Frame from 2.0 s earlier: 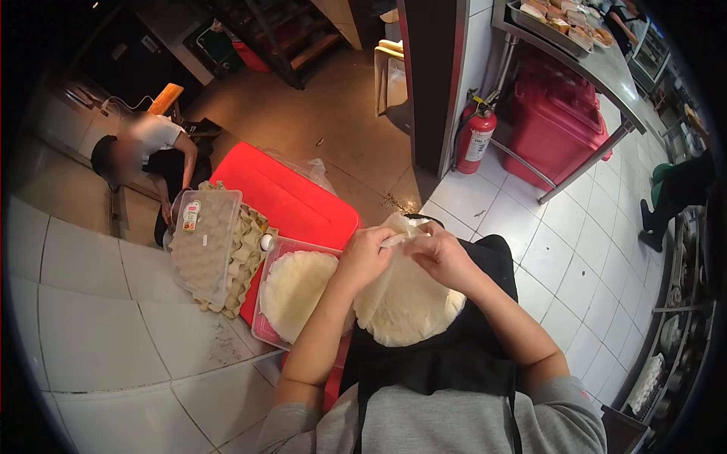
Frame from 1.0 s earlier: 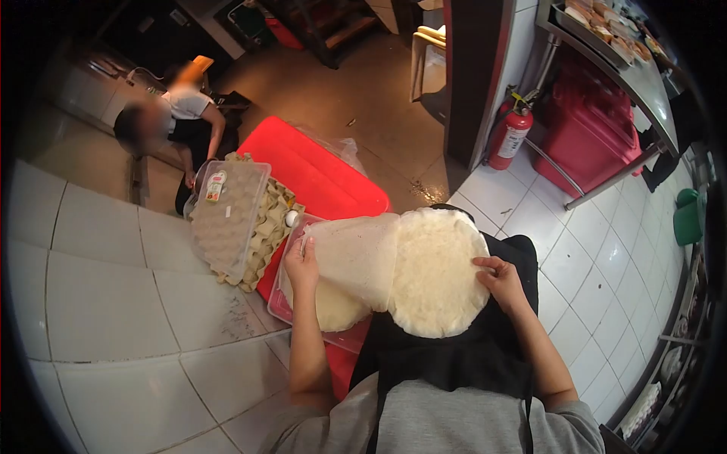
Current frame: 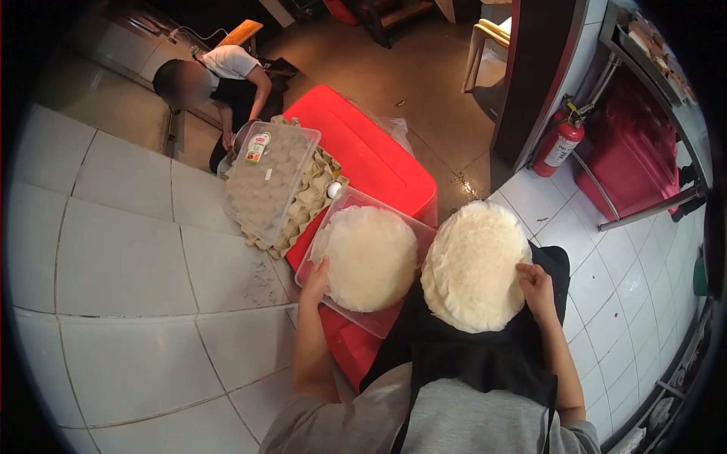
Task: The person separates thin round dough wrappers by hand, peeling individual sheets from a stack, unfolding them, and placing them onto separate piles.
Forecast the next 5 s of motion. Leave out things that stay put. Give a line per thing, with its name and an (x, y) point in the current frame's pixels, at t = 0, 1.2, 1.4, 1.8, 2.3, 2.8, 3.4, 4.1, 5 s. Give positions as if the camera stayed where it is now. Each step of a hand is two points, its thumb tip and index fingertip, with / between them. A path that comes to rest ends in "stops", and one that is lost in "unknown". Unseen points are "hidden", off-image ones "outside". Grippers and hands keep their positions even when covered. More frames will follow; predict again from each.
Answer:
thin round dough wrapper: (475, 267) (482, 249) (484, 246) (492, 254) (495, 251) (489, 243) (476, 240) (468, 232) (475, 258)
stack of round dough wrappers: (475, 269) (487, 277) (488, 276) (486, 276) (487, 279) (487, 278) (486, 278) (488, 279) (490, 295)
left hand: (327, 257)/(328, 259) (524, 266)/(523, 250) (523, 263)/(521, 253) (513, 252)/(515, 253) (494, 248)/(497, 252) (506, 245)/(483, 260) (482, 232)/(475, 224) (446, 216)/(445, 217) (488, 232)/(476, 229)
right hand: (524, 282)/(519, 269) (534, 257)/(527, 258) (532, 261)/(527, 261) (535, 257)/(532, 261) (526, 265)/(529, 254) (518, 271)/(521, 247) (511, 277)/(501, 270) (515, 266)/(503, 240) (503, 265)/(494, 250)

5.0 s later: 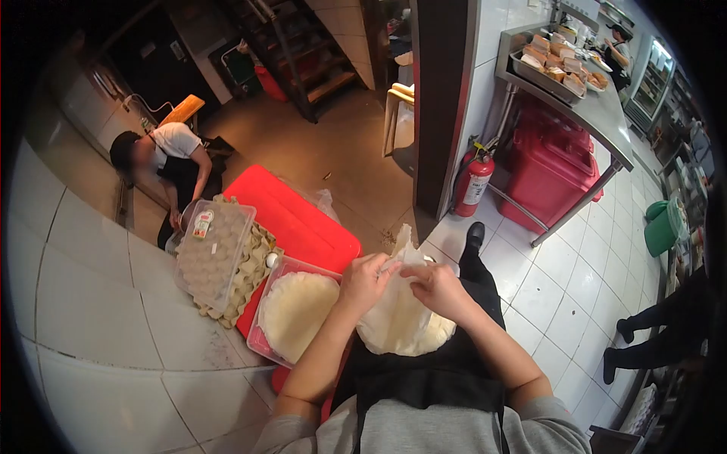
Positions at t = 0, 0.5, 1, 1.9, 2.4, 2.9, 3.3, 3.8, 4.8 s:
thin round dough wrapper: (398, 293) (391, 296) (407, 281) (322, 280) (282, 311) (261, 304) (303, 305) (307, 318) (315, 298)
thin round dough wrapper: hidden hidden hidden (396, 294) (396, 294) (396, 294) (396, 294) (396, 294) (416, 281)
stack of round dough wrappers: (412, 314) (418, 305) (417, 301) (410, 285) (395, 304) (399, 303) (399, 301) (396, 300) (416, 302)
left hand: (397, 264)/(388, 265) (369, 266)/(365, 266) (410, 257)/(402, 257) (275, 264)/(277, 263) (234, 298)/(235, 297) (243, 279)/(252, 283) (247, 311)/(256, 307) (263, 312)/(262, 309) (426, 283)/(428, 278)
right hand: (417, 288)/(406, 277) (435, 285)/(424, 270) (426, 275)/(412, 269) (446, 278)/(442, 267) (437, 295)/(432, 285) (440, 298)/(434, 290) (441, 298)/(435, 289) (440, 297)/(434, 282) (441, 283)/(438, 281)

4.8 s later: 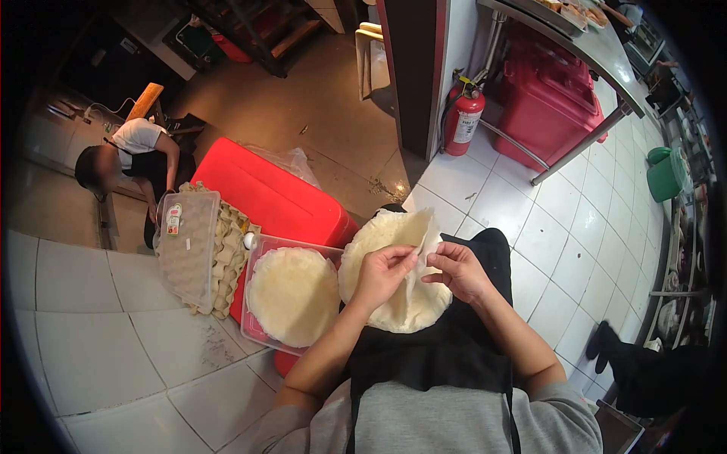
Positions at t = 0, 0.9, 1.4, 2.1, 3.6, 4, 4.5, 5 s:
thin round dough wrapper: (400, 261) (378, 249) (352, 239) (379, 242) (382, 267) (385, 252) (315, 237) (288, 270)
left hand: (414, 257)/(416, 249) (401, 263)/(397, 265) (402, 256)/(389, 235) (359, 251)/(355, 257) (362, 226)/(357, 222) (354, 224)/(346, 224) (265, 236)/(268, 238) (230, 270)/(233, 268)
right hand: (432, 256)/(428, 254) (411, 255)/(398, 221) (396, 259)/(398, 242) (423, 255)/(418, 247) (415, 253)/(394, 243) (427, 226)/(411, 216) (466, 215)/(461, 197) (461, 219)/(457, 203)

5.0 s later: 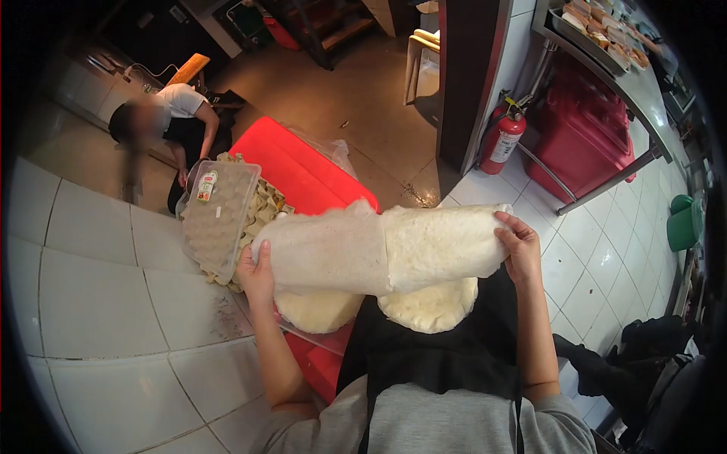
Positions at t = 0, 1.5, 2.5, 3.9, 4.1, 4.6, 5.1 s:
thin round dough wrapper: (323, 252) (318, 282) stops
thin round dough wrapper: (443, 245) (432, 267) (416, 271) (418, 256) (414, 256) (434, 287) (426, 252)
left hand: (265, 241)/(267, 241) (274, 289)/(269, 286) (381, 267)/(384, 261) (450, 271)/(448, 252) (444, 275)/(450, 255) (438, 270)/(438, 252) (409, 224)/(403, 222)
right hand: (497, 230)/(496, 215) (474, 250)/(467, 235) (420, 302)/(415, 264) (454, 266)/(448, 254) (455, 264)/(448, 256) (459, 257)/(448, 251) (472, 237)/(465, 215)

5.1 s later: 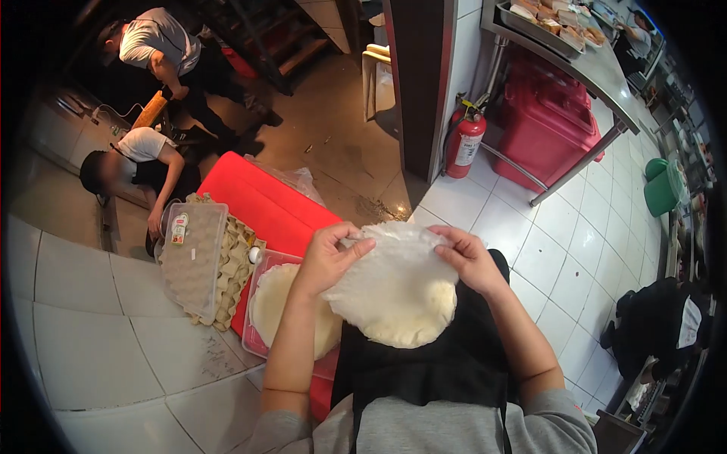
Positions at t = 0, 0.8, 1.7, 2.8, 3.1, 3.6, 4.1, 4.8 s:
thin round dough wrapper: (392, 272) (399, 277) (396, 268) (385, 270) (387, 214) (401, 258) (399, 257) (390, 282)
left hand: (371, 248)/(366, 247) (410, 296)/(412, 295) (399, 313)/(400, 292) (366, 219)/(365, 223) (379, 236)/(382, 239) (417, 278)/(421, 269) (418, 285)/(420, 265) (414, 322)/(431, 298)
right hand: (437, 250)/(427, 230) (426, 283)/(423, 280) (439, 273)/(435, 262) (409, 309)/(403, 298) (404, 263)/(393, 255) (425, 284)/(419, 276) (422, 290)/(420, 276) (439, 270)/(442, 252)

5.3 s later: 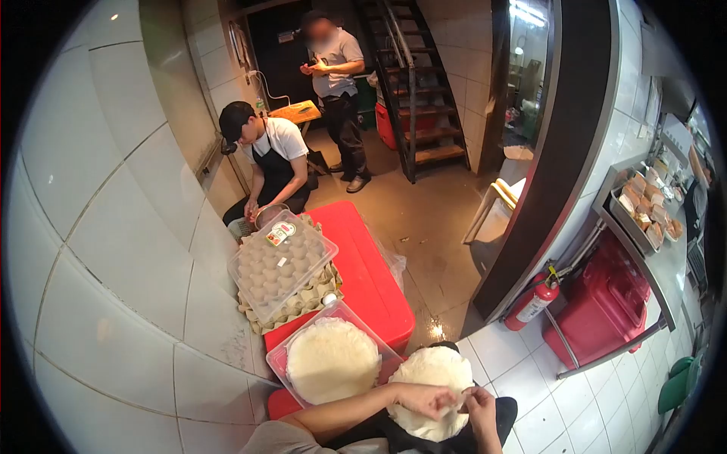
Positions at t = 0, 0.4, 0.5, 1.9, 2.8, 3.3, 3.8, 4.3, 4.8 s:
thin round dough wrapper: (434, 384) (442, 384) (443, 385) (449, 375) (434, 380) (434, 371) (438, 375) (457, 391) (432, 389)
left hand: (437, 421)/(456, 403) (453, 395)/(452, 394) (451, 394)/(450, 394) (454, 399)/(458, 389) (454, 401)/(454, 401) (462, 389)/(466, 379) (464, 400)/(472, 381) (467, 379)/(482, 355) (403, 361)/(402, 341)
right hand: (466, 395)/(462, 394) (472, 389)/(473, 385) (471, 391)/(471, 389) (467, 394)/(460, 393) (471, 388)/(462, 390) (470, 389)/(465, 386) (469, 394)/(466, 393) (489, 385)/(485, 376) (464, 393)/(468, 394)

